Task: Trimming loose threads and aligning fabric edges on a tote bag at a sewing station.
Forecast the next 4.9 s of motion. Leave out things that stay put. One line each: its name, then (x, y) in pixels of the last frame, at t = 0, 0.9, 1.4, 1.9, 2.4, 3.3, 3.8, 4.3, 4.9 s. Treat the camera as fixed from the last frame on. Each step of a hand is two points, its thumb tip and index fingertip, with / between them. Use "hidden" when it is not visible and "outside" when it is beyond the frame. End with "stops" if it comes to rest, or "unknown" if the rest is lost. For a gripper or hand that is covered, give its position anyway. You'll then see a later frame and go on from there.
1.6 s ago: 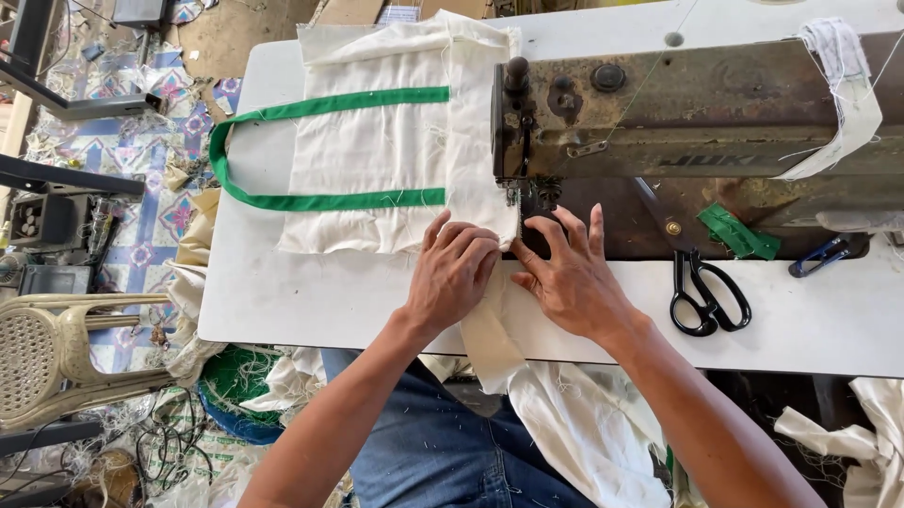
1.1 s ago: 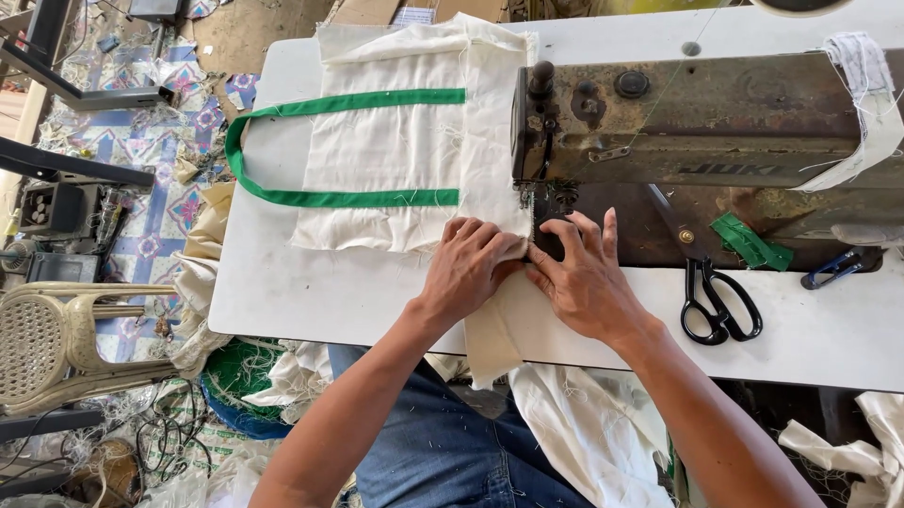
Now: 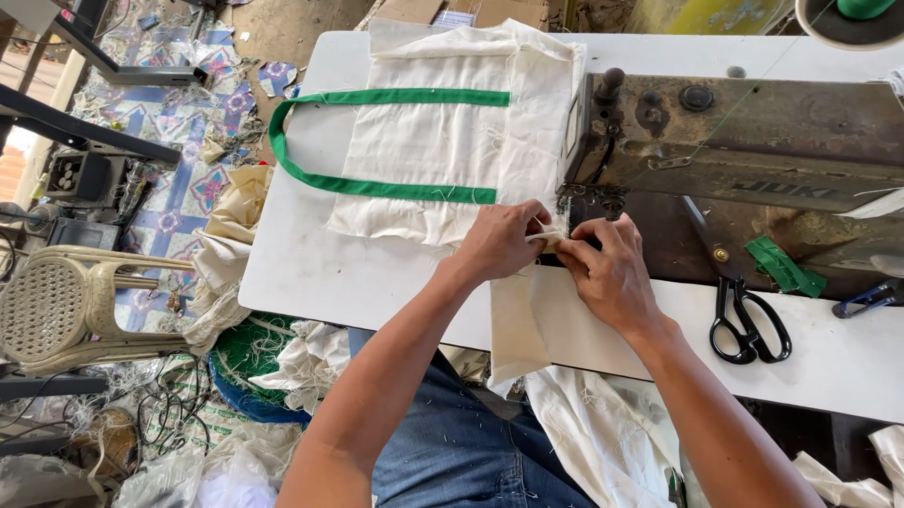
left hand: (541, 243)/(544, 225) (541, 246)/(542, 230) (541, 245)/(542, 231) (541, 246)/(542, 231) (539, 245)/(542, 231) (542, 241)/(542, 233) (551, 247)/(547, 248) (547, 267)/(550, 265) (547, 254)/(549, 251)
right hand: (558, 257)/(561, 249) (548, 298)/(553, 250) stops

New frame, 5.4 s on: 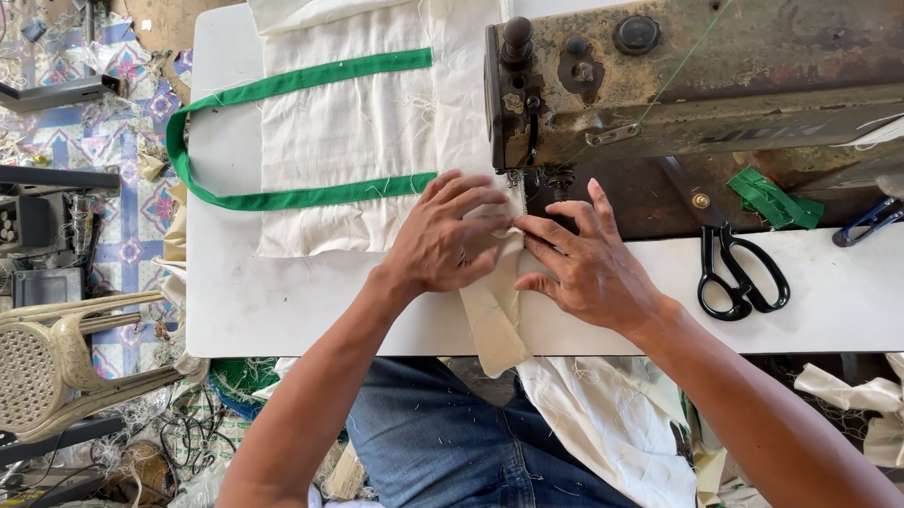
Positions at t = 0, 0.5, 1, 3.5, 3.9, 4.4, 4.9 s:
cream tote bag with green handles: (386, 124) (382, 102) (381, 91) (377, 78) (373, 77) (376, 268) (401, 339)
left hand: (501, 249)/(513, 224) (485, 243)/(511, 207) (479, 229)/(513, 191) (484, 210)/(509, 174) (391, 132)/(380, 87) (436, 353)/(375, 303) (513, 270)/(495, 234)
right hand: (509, 289)/(527, 241) (507, 270)/(520, 213) (517, 256)/(521, 197) unknown

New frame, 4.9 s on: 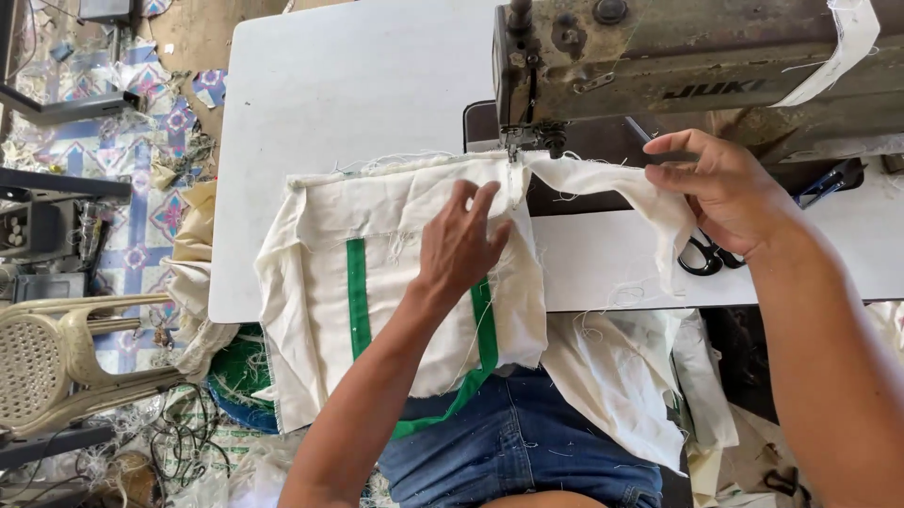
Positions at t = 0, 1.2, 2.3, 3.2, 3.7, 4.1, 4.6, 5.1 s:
cream tote bag with green handles: (407, 282) (404, 273) (408, 274) (403, 260) (411, 269) (401, 269) (392, 270) (398, 262)
black-handled tailor scissors: (689, 214) (689, 214) (689, 214) (689, 214) (688, 195) (662, 262) (473, 288) (498, 259)
left hand: (507, 223)/(491, 190) (467, 176)/(473, 186) (469, 170)/(468, 175) (397, 242)/(395, 239) (394, 244)/(401, 254) (402, 249)/(403, 259) (390, 236)/(395, 246) (397, 252)/(404, 256)
right hand: (651, 174)/(652, 149) (454, 222)/(477, 197) (387, 238)/(399, 245) (620, 281)/(623, 267) (695, 243)/(709, 207) (692, 300)/(672, 258) (531, 316)/(483, 303) (548, 273)/(505, 266)

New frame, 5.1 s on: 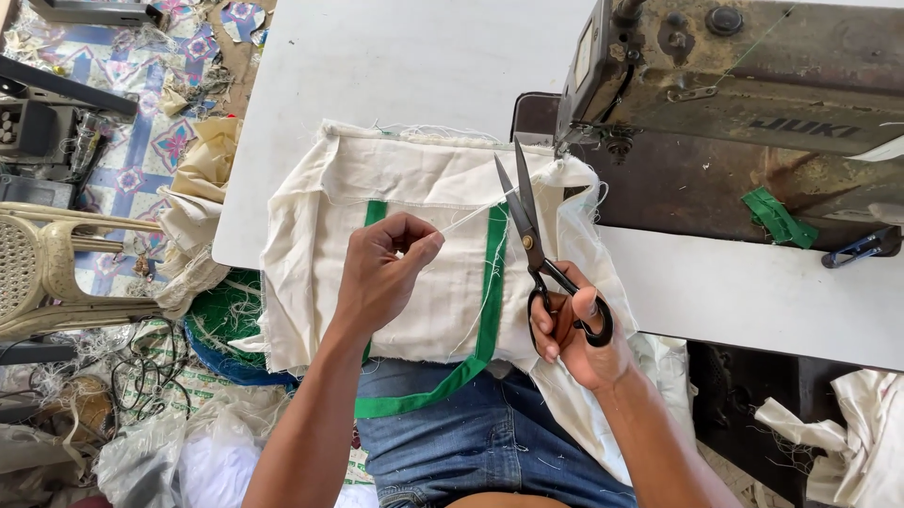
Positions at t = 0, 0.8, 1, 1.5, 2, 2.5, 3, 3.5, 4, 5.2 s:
black-handled tailor scissors: (538, 265) (547, 263) (582, 313) (608, 345) (575, 359) (599, 358) (596, 346) (560, 294) (594, 332) (758, 229)
left hand: (437, 237)/(442, 242) (417, 256)/(422, 260) (250, 289)/(256, 291) (507, 269)/(476, 254) (468, 270)/(463, 282) (534, 221)/(519, 220) (510, 204)/(510, 209) (511, 204)/(512, 205) (458, 260)/(457, 262) (488, 255)/(480, 241)
right hand: (591, 290)/(539, 273) (580, 310)/(553, 276) (610, 388)/(583, 327) (647, 422)/(619, 352) (622, 430)/(579, 366) (650, 431)/(607, 367) (642, 419)/(596, 355) (586, 345)/(558, 300) (613, 391)/(595, 338) (760, 284)/(760, 247)

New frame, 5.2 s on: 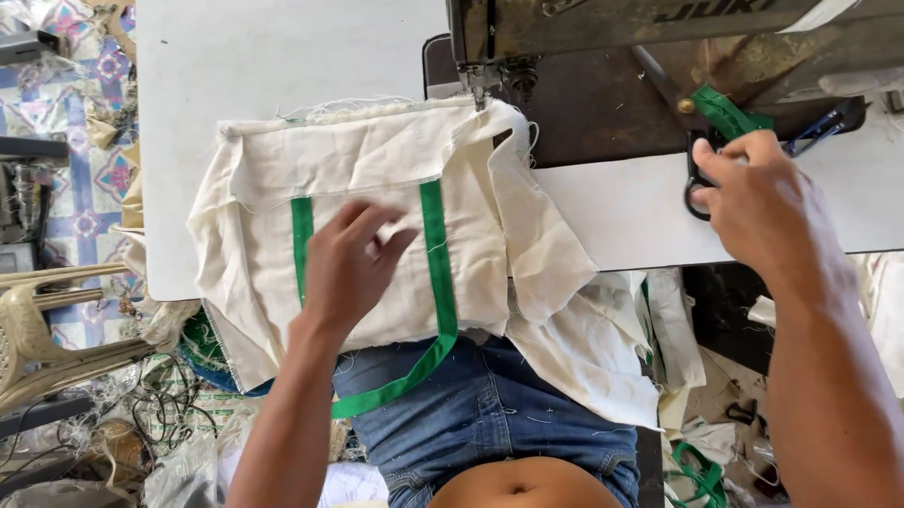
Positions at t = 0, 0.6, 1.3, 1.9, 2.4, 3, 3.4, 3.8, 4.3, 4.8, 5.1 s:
left hand: (413, 229)/(401, 215) (426, 71)/(430, 77) (456, 126)/(460, 122) (452, 109)/(443, 117) (427, 98)/(436, 105) (412, 183)/(427, 146) (427, 217)/(429, 165) (425, 218)/(423, 163) (415, 210)/(422, 167) (427, 218)/(425, 166) (427, 216)/(428, 167)
right hand: (713, 190)/(708, 149) (499, 357)/(487, 357) (510, 302)/(522, 305) (516, 316)/(530, 330) (483, 330)/(495, 346) (404, 305)/(440, 207) (467, 300)/(497, 206) (443, 293)/(441, 197) (401, 437)/(385, 365) (434, 372)/(436, 266) (495, 288)/(536, 190)

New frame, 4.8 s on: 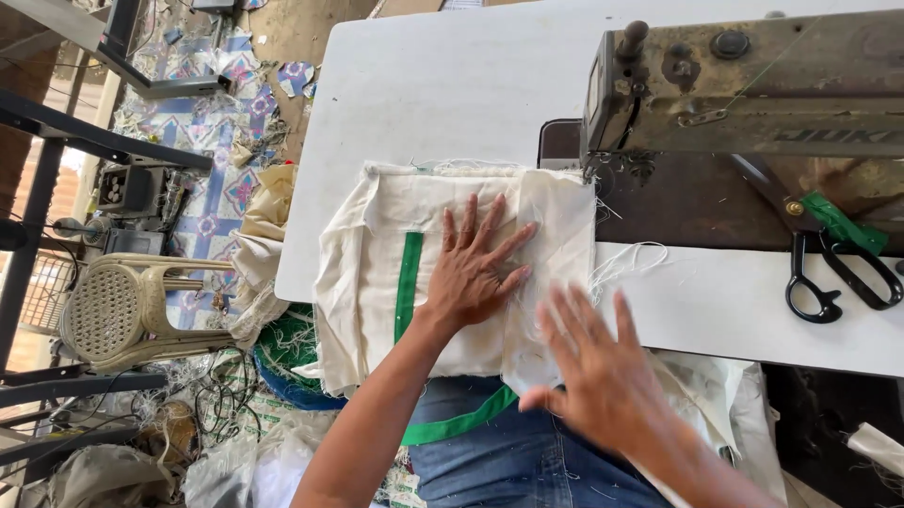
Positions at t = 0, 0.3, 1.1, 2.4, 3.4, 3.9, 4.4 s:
cream tote bag with green handles: (459, 275) (460, 275) (460, 271) (466, 257) (471, 247) (469, 252) (472, 244)
left hand: (529, 268)/(535, 223) (530, 267)/(537, 225) (565, 249)/(575, 219) (529, 166)/(559, 152) (568, 226)/(591, 211) (577, 245)/(591, 197) (579, 239)/(592, 198)
right hand: (520, 408)/(537, 311) (586, 343)/(636, 260) (532, 365)/(561, 270) (533, 367)/(562, 271) (530, 369)/(561, 273) (535, 381)/(563, 277) (574, 379)/(589, 287)

